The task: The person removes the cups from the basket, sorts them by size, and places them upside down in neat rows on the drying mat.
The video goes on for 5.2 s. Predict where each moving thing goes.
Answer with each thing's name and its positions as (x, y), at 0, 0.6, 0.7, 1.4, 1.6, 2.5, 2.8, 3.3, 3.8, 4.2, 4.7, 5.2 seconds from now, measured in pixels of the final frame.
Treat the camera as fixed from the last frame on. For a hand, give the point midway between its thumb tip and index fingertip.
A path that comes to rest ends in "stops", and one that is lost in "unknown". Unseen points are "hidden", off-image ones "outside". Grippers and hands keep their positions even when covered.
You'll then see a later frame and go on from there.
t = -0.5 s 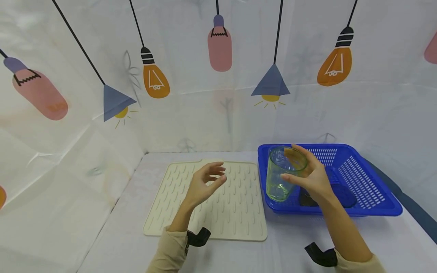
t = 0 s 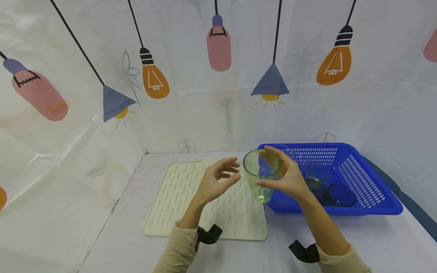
tall green translucent cup: (262, 174) (249, 175) (248, 175) (244, 173) (242, 173) (239, 177) (239, 177) (236, 174) (231, 165) (224, 160) (212, 155) (202, 156)
left hand: (240, 169) (244, 169) (244, 169) (243, 171) (242, 172) (218, 172) (216, 174) (214, 184) (204, 209) (183, 220) (165, 229) (158, 234)
right hand: (263, 167) (249, 169) (249, 170) (244, 174) (243, 174) (257, 182) (257, 181) (255, 171) (249, 160) (238, 153) (222, 148) (209, 147)

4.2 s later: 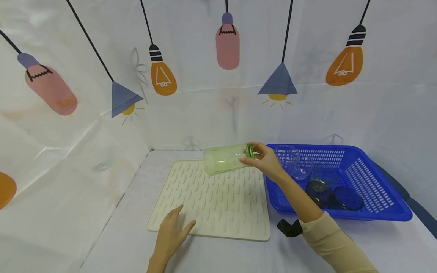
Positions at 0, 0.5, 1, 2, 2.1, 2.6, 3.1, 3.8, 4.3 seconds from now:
tall green translucent cup: (229, 159) (217, 153) (207, 154) (195, 164) (193, 164) (190, 164) (187, 165) stops
left hand: (187, 217) (169, 225) (162, 229) stops
right hand: (244, 153) (228, 147) (215, 146) (195, 155) (193, 155) (188, 155) (178, 152) (179, 153) (189, 155)

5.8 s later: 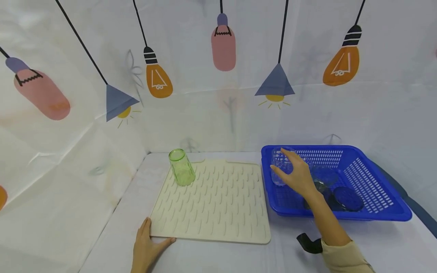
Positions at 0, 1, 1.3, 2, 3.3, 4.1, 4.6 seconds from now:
tall clear cup: (283, 166) (283, 166) (283, 167) (285, 166) (287, 171) (283, 182) (270, 192)
left hand: (159, 233) (159, 233) (159, 233) (159, 233) (160, 231) (179, 217) (204, 208)
right hand: (280, 160) (294, 158) (291, 159) (289, 157) (292, 162) (286, 174) (272, 186)

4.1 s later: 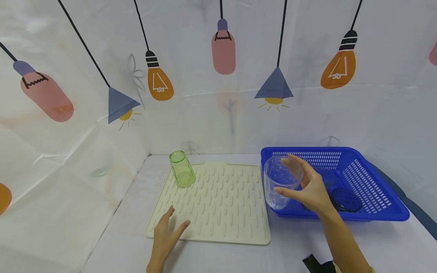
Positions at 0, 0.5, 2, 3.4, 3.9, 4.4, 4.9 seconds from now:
tall clear cup: (282, 181) (270, 192) (246, 198) (240, 197) (234, 196) (235, 199) (241, 201)
left hand: (180, 217) (205, 209) (240, 193) (241, 194) (229, 193) (220, 194) (216, 194)
right hand: (285, 174) (271, 186) (248, 195) (248, 199) (251, 205) (252, 206) (256, 208)

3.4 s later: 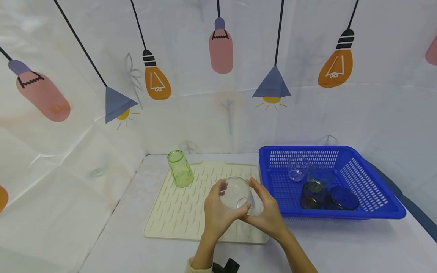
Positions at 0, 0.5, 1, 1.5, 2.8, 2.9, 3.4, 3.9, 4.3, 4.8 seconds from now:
tall clear cup: (238, 196) (231, 196) (233, 198) (239, 200) (245, 193) (246, 192) (242, 189) (237, 184) (232, 180) (224, 173)
left hand: (239, 194) (226, 192) (217, 194) (214, 193) (187, 228) (177, 230) (152, 239) (152, 242) (153, 239) (153, 237)
right hand: (246, 199) (249, 204) (250, 206) (253, 207) (265, 191) (264, 190) (259, 184) (251, 179) (242, 174) (232, 167)

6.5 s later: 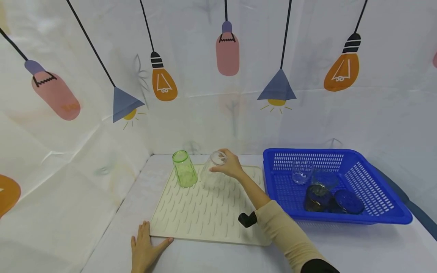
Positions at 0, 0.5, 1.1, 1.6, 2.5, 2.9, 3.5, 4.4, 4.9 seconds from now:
right hand: (214, 160) (209, 161) (204, 161) (203, 161) (231, 172) (255, 178) (290, 186) (323, 195) (325, 195)

